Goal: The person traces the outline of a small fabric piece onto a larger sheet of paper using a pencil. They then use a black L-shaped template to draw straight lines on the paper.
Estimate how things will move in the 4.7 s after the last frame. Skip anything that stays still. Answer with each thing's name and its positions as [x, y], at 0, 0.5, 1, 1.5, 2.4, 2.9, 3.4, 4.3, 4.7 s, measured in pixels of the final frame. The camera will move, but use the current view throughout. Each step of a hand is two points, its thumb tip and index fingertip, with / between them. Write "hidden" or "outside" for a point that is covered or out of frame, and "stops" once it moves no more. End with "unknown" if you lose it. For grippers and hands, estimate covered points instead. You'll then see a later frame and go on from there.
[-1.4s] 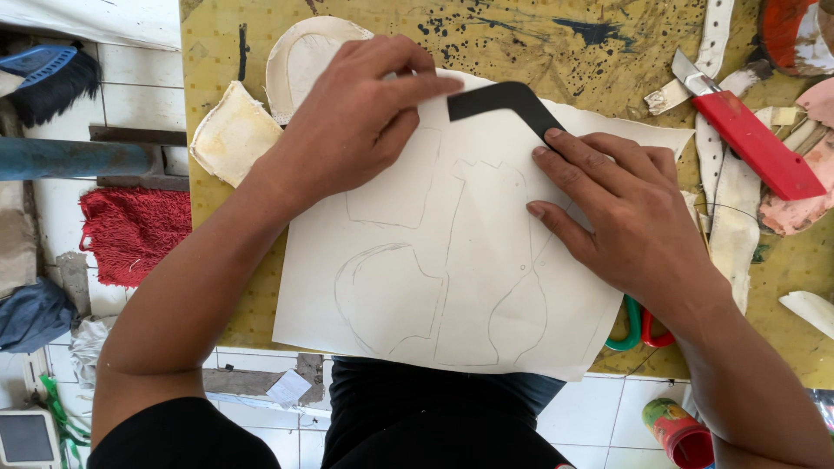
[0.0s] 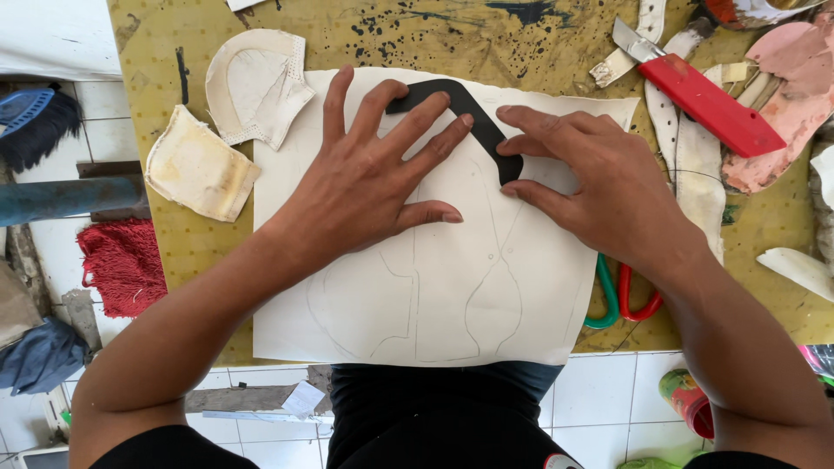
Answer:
left hand: [465, 217]/[463, 119] [469, 224]/[477, 138] [466, 225]/[478, 147] [454, 195]/[476, 139] [469, 255]/[502, 169] [472, 267]/[507, 186] [471, 264]/[509, 186] [476, 257]/[506, 186] [473, 256]/[509, 184]
right hand: [505, 188]/[502, 111] [510, 185]/[500, 127] [505, 192]/[495, 130] [506, 193]/[496, 123] [530, 189]/[507, 118] [512, 208]/[499, 119] [511, 205]/[497, 116] [534, 168]/[520, 100] [523, 180]/[504, 111]

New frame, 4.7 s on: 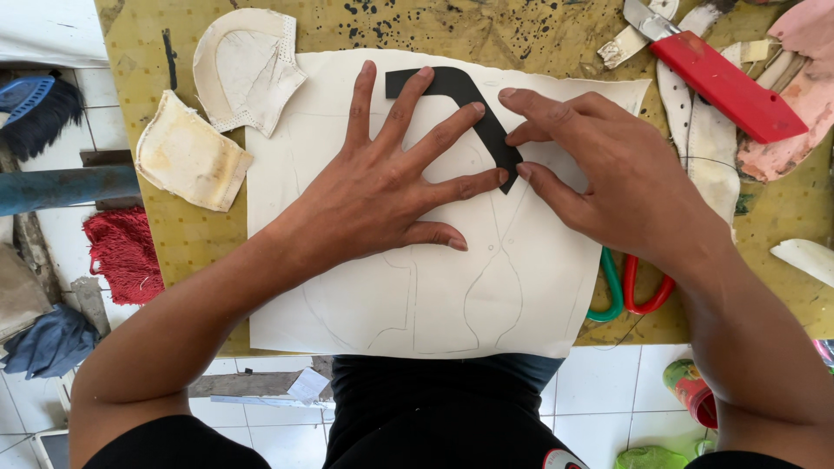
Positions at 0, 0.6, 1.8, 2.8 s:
left hand: [473, 248]/[510, 172] [473, 246]/[509, 169] [463, 213]/[499, 173] [479, 210]/[489, 135]
right hand: [525, 168]/[506, 94] [523, 164]/[502, 94] [513, 163]/[497, 100] [512, 165]/[508, 77]

